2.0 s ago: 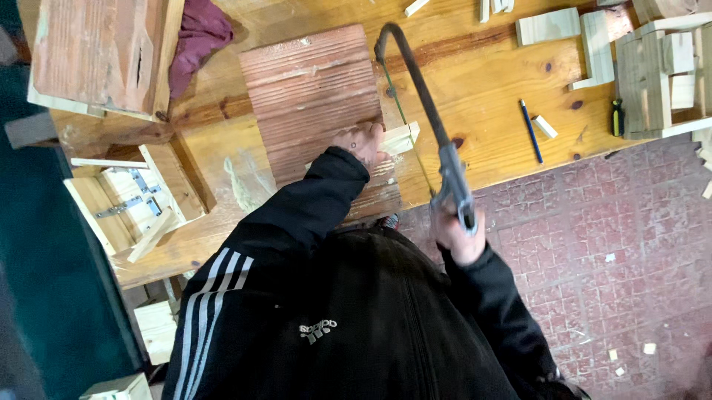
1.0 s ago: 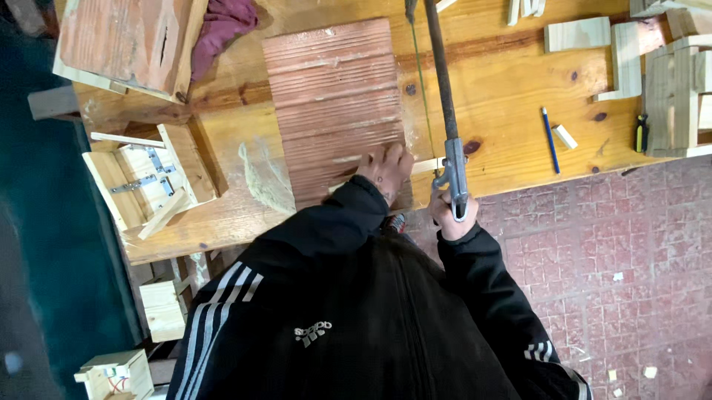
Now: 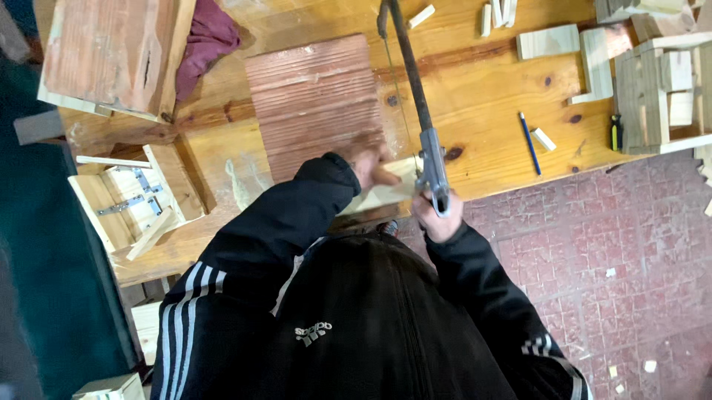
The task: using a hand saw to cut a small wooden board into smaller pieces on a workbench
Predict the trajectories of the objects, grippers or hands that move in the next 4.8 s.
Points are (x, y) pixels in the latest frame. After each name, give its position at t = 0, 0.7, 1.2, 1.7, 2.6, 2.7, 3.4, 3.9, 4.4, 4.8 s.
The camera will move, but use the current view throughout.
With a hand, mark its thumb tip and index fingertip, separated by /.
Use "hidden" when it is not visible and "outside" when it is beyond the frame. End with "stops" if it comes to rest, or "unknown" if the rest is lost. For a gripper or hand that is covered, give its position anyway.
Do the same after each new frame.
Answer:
metal-framed hacksaw: (423, 109) (399, 100) (403, 100) (418, 133) (444, 172) (430, 147) (432, 150) (412, 147) (418, 142) (406, 113)
small pale wooden board: (380, 186) (355, 152) (357, 149) (365, 149) (363, 147) (364, 147) (363, 145) (364, 163) (362, 149) (361, 153)
left hand: (400, 186)/(382, 163) (387, 169)/(369, 130) (390, 168)/(375, 129) (394, 167)/(377, 133) (391, 166)/(378, 129) (390, 168)/(378, 129) (389, 170)/(372, 128) (386, 182)/(375, 140) (386, 168)/(367, 128) (388, 173)/(371, 131)
right hand: (413, 197)/(422, 209) (413, 178)/(415, 186) (414, 179)/(416, 184) (438, 216)/(432, 212) (448, 260)/(453, 266) (432, 229)/(437, 236) (433, 228)/(437, 244) (409, 222)/(412, 236) (422, 232)/(423, 236) (409, 202)/(412, 204)

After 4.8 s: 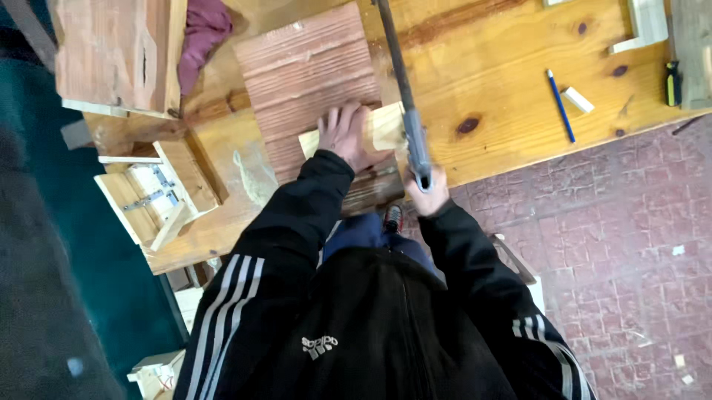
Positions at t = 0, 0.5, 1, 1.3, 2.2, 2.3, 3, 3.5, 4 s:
metal-framed hacksaw: (404, 87) (406, 111) (429, 130) (436, 135) (439, 138) (440, 146) (415, 123) (404, 58) (412, 87)
small pale wooden board: (357, 134) (354, 131) (363, 143) (361, 144) (375, 152) (373, 162) (359, 131) (368, 123) (369, 137)
left hand: (389, 154)/(365, 110) (389, 150)/(360, 111) (383, 164)/(368, 124) (380, 166)/(373, 130) (394, 175)/(376, 120) (388, 178)/(370, 132) (362, 139)/(357, 120) (371, 140)/(365, 122) (369, 140)/(367, 130)
right hand: (413, 184)/(417, 186) (427, 215)/(436, 222) (434, 218)/(444, 228) (436, 214)/(441, 235) (431, 251)/(445, 264) (440, 263)/(455, 275) (430, 220)/(442, 227) (415, 155)/(422, 167) (422, 180)/(431, 192)

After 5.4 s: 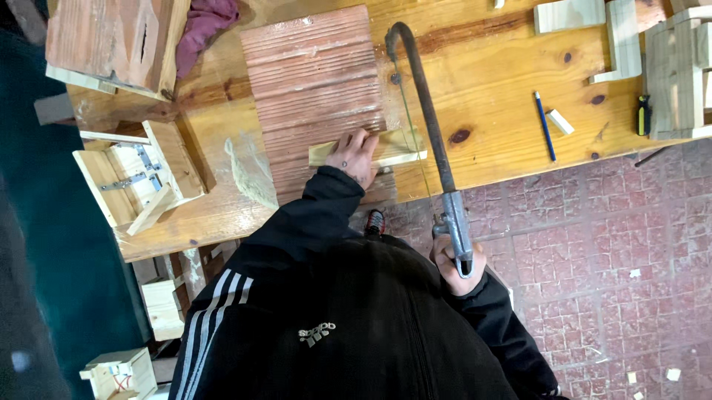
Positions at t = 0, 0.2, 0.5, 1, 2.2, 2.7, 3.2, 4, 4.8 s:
metal-framed hacksaw: (438, 149) (442, 148) (437, 158) (431, 88) (435, 94) (475, 112) (448, 134) (429, 124) (436, 101)
small pale wooden board: (369, 152) (369, 150) (369, 152) (369, 152) (366, 152) (345, 129) (345, 128) (343, 141) (350, 136)
left hand: (372, 168)/(375, 137) (370, 166)/(374, 140) (366, 159)/(374, 138) (371, 156)/(375, 143) (372, 157)/(373, 132) (359, 134)/(351, 100) (364, 154)/(344, 108) (360, 167)/(346, 116) (373, 165)/(353, 116)
right hand: (434, 255)/(447, 264) (435, 257)/(446, 265) (434, 264)/(444, 269) (445, 178)/(446, 180) (438, 192)/(439, 186) (460, 224)/(472, 221) (450, 208)/(459, 204) (437, 201)/(444, 195) (440, 196)/(446, 214)

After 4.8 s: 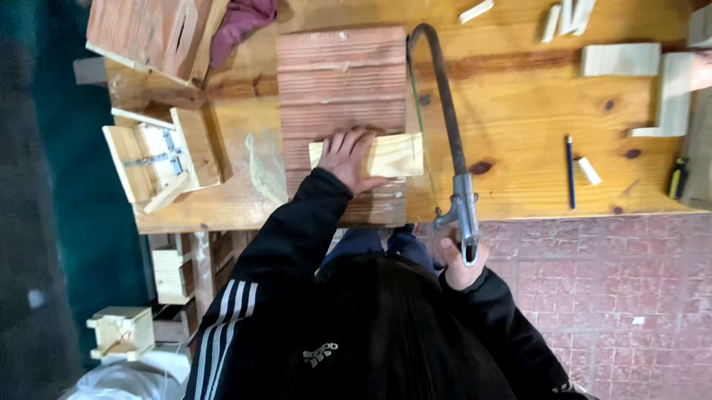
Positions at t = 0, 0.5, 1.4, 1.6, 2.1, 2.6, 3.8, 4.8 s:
metal-framed hacksaw: (455, 142) (419, 153) (419, 137) (419, 138) (406, 124) (432, 113) (482, 143) (496, 215)
small pale wooden board: (366, 157) (365, 163) (366, 172) (367, 170) (363, 157) (369, 156) (367, 160) (367, 179)
left hand: (384, 189)/(371, 138) (384, 191)/(372, 143) (386, 197)/(373, 150) (385, 198)/(372, 149) (386, 186)/(372, 139) (387, 186)/(374, 138) (384, 188)/(372, 141) (318, 205)/(346, 163)
right hand: (443, 238)/(447, 257) (413, 244)/(419, 254) (409, 214)/(413, 221) (404, 219)/(413, 217) (413, 185)/(415, 197) (429, 202)/(430, 217) (461, 222)/(477, 207) (549, 238)/(517, 206)

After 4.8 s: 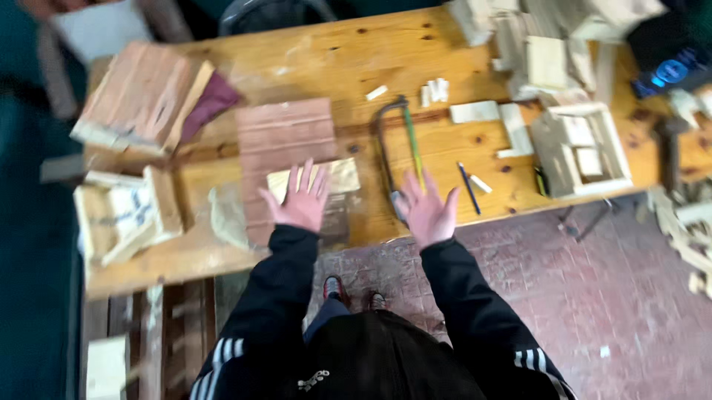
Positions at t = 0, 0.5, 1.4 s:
left hand: (274, 192)/(295, 165) (324, 174)/(293, 147) (312, 221)/(305, 232)
right hand: (443, 191)/(419, 177) (377, 165)/(389, 135) (396, 213)/(397, 211)

